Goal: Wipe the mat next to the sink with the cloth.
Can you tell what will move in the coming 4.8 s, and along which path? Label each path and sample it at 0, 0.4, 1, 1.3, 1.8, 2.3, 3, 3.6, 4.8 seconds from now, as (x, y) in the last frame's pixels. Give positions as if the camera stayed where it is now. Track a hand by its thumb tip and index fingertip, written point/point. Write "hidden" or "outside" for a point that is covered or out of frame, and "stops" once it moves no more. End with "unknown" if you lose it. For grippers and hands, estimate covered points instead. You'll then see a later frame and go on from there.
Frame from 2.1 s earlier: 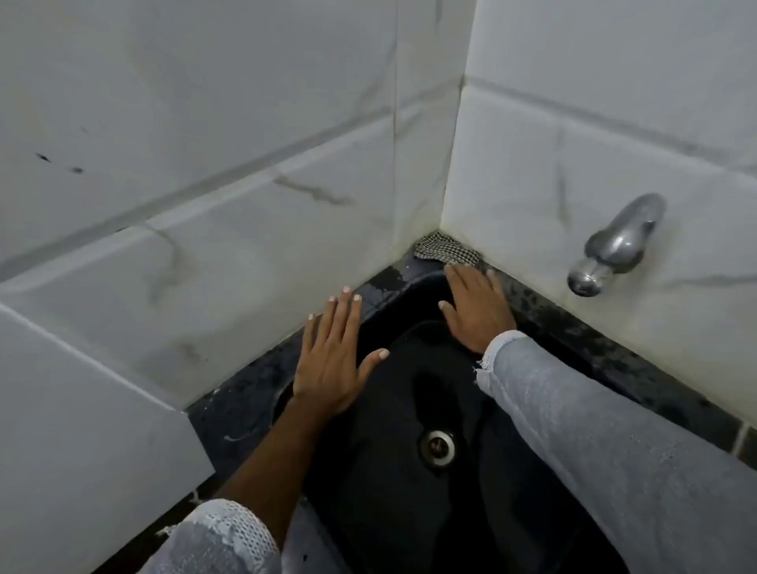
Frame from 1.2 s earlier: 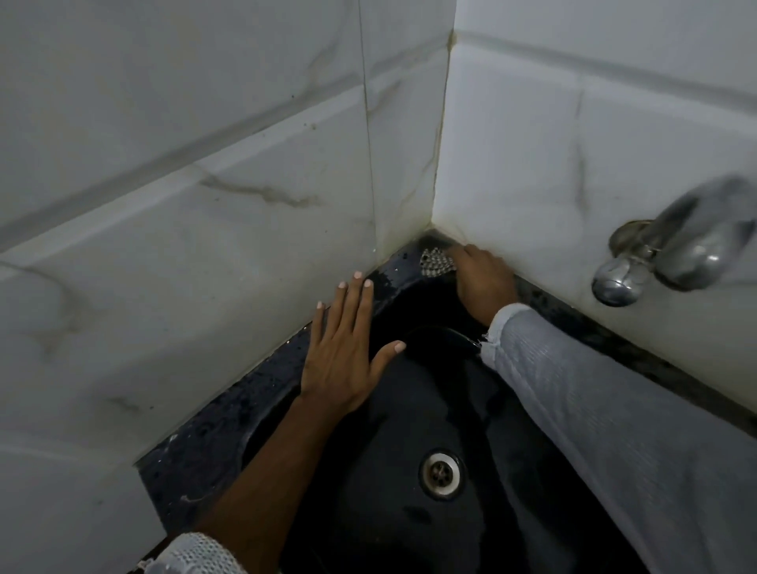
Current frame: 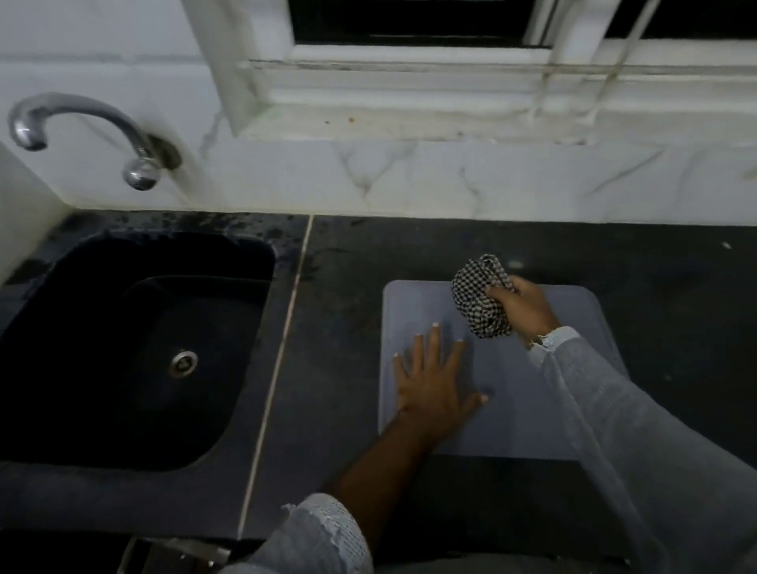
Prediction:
black-and-white checkered cloth: (481, 296) (587, 344) (616, 302) (554, 296) (561, 287) (567, 296) (528, 302) (528, 307) (553, 308)
left hand: (485, 394)/(460, 335) (516, 445)/(505, 366) (529, 415)/(515, 332) (520, 423)/(516, 335) stops
right hand: (485, 288)/(483, 287) (580, 334)/(576, 327) (614, 306)/(613, 302) (558, 311)/(545, 284) (564, 301)/(554, 278) (562, 305)/(557, 281) (527, 313)/(522, 287) (526, 315)/(522, 289) (551, 318)/(538, 297)

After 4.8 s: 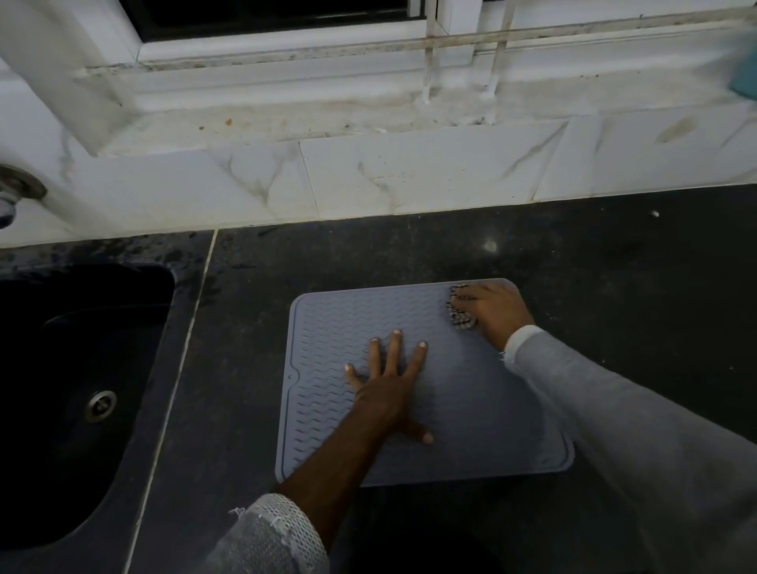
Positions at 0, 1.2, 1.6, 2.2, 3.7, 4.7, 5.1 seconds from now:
black-and-white checkered cloth: (461, 308) (445, 307) (435, 309) (436, 311) (410, 311) (410, 311) (340, 319)
left hand: (425, 440)/(422, 343) (425, 441)/(422, 343) (425, 439)/(422, 343) (426, 442)/(422, 343) (402, 444)/(405, 350) (380, 441)/(383, 352) (378, 446)/(383, 358)
right hand: (465, 316)/(452, 294) (449, 316)/(435, 294) (438, 321)/(426, 296) (441, 320)/(423, 299) (422, 316)/(399, 301) (421, 319)/(398, 303) (347, 327)/(328, 306)

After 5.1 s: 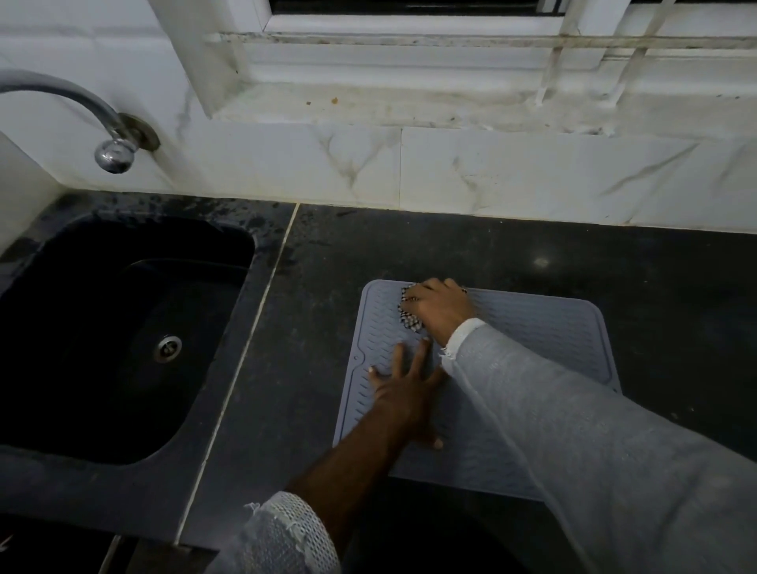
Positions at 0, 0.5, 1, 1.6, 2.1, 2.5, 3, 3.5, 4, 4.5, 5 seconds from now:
black-and-white checkered cloth: (410, 311) (413, 305) (419, 303) (398, 307) (401, 303) (424, 306) (426, 312) (418, 309) (402, 310) (394, 309) (412, 334)
left hand: (435, 445)/(450, 358) (435, 444)/(451, 354) (435, 444)/(451, 353) (436, 444)/(448, 357) (435, 442)/(449, 356) (435, 442)/(450, 352) (436, 442)/(450, 352) (437, 443)/(449, 353) (436, 441)/(447, 354) (440, 445)/(455, 374) (437, 447)/(455, 376)
right hand: (417, 320)/(400, 297) (419, 315)/(402, 292) (425, 310)/(412, 284) (406, 320)/(388, 294) (406, 312)/(390, 289) (430, 309)/(413, 292) (431, 316)/(412, 299) (428, 316)/(406, 298) (412, 321)/(392, 295) (404, 319)/(387, 292) (420, 343)/(401, 323)

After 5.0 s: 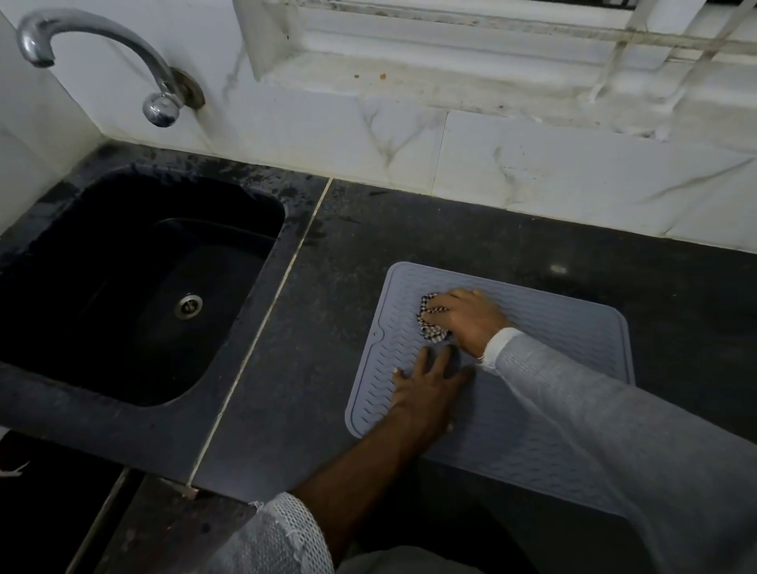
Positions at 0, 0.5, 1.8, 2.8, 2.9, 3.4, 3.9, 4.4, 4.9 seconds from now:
black-and-white checkered cloth: (433, 318) (437, 320) (459, 321) (471, 333) (481, 338) (477, 339) (539, 354) (523, 344) (555, 351)
left hand: (446, 429)/(471, 364) (446, 427)/(471, 362) (450, 425)/(484, 361) (448, 424)/(483, 362) (449, 424)/(483, 361) (447, 424)/(482, 362) (453, 421)/(486, 359) (501, 446)/(522, 368) (500, 445)/(522, 367)
right hand: (439, 327)/(423, 306) (434, 326)/(427, 306) (467, 338)/(449, 315) (477, 353)/(462, 331) (492, 363)/(477, 341) (484, 354)/(468, 334) (559, 393)/(534, 360) (524, 359)/(514, 334) (557, 366)/(543, 338)

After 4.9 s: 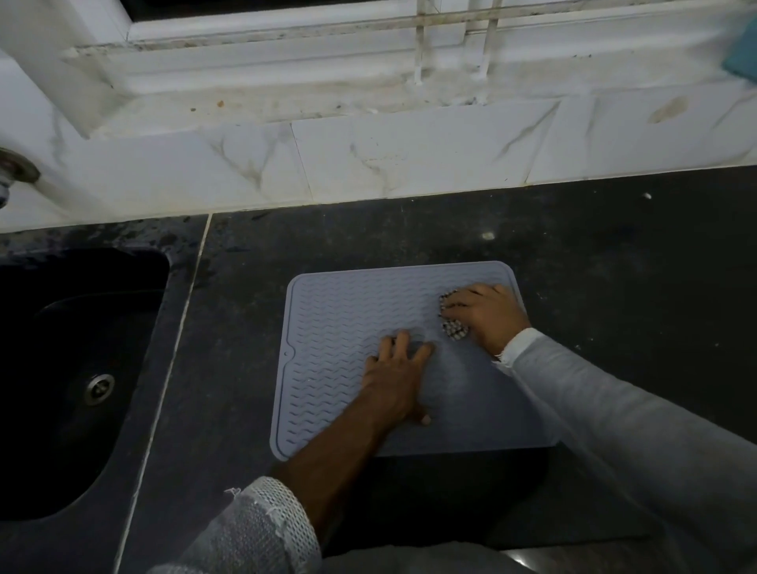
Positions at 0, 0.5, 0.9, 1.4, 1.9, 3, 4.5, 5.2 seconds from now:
black-and-white checkered cloth: (453, 316) (478, 320) (475, 327) (457, 327) (454, 322) (446, 329) (464, 342) (469, 346)
left hand: (425, 420)/(428, 340) (425, 421)/(429, 339) (425, 421)/(428, 340) (426, 419)/(428, 339) (426, 421)/(429, 340) (425, 421)/(429, 340) (420, 416)/(444, 367) (422, 415)/(443, 368)
right hand: (458, 328)/(440, 308) (481, 335)/(464, 313) (488, 353)/(466, 331) (473, 352)/(448, 330) (465, 345)/(443, 323) (452, 352)/(434, 328) (466, 355)/(452, 334) (471, 362)/(458, 340)

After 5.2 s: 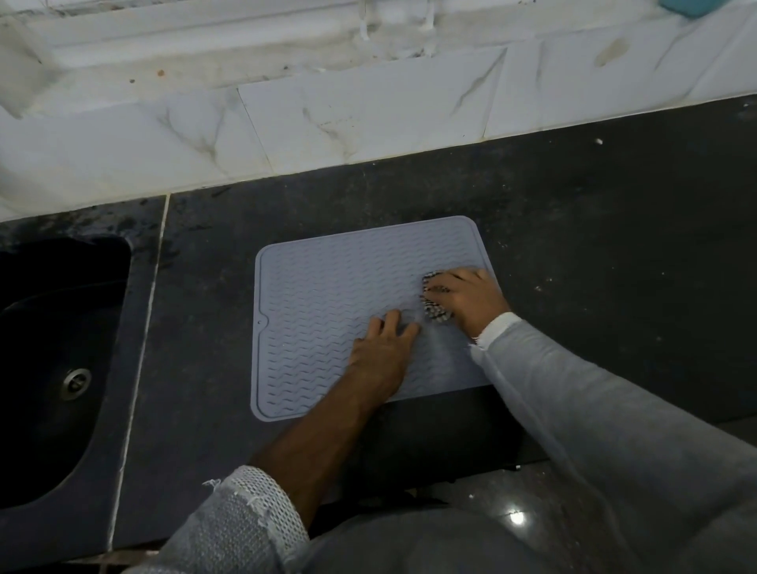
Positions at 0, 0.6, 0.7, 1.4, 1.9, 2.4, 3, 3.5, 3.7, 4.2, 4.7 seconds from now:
black-and-white checkered cloth: (436, 297) (444, 298) (469, 292) (458, 293) (399, 302) (404, 295) (382, 299) (398, 297) (384, 304) (371, 308) (413, 303)
left hand: (396, 365)/(413, 320) (395, 365)/(411, 321) (395, 365)/(412, 320) (399, 368)/(410, 320) (382, 380)/(372, 322) (381, 379)/(373, 322) (381, 378)/(373, 321) (382, 378)/(372, 321) (383, 378)/(372, 322) (383, 378)/(372, 324) (342, 378)/(349, 323)
right hand: (439, 312)/(425, 292) (443, 304)/(433, 287) (480, 308)/(463, 292) (474, 318)/(453, 298) (402, 311)/(384, 293) (406, 302)/(394, 281) (387, 310)/(370, 292) (406, 310)/(387, 292) (392, 320)/(373, 303) (375, 324)/(360, 310) (427, 317)/(403, 297)

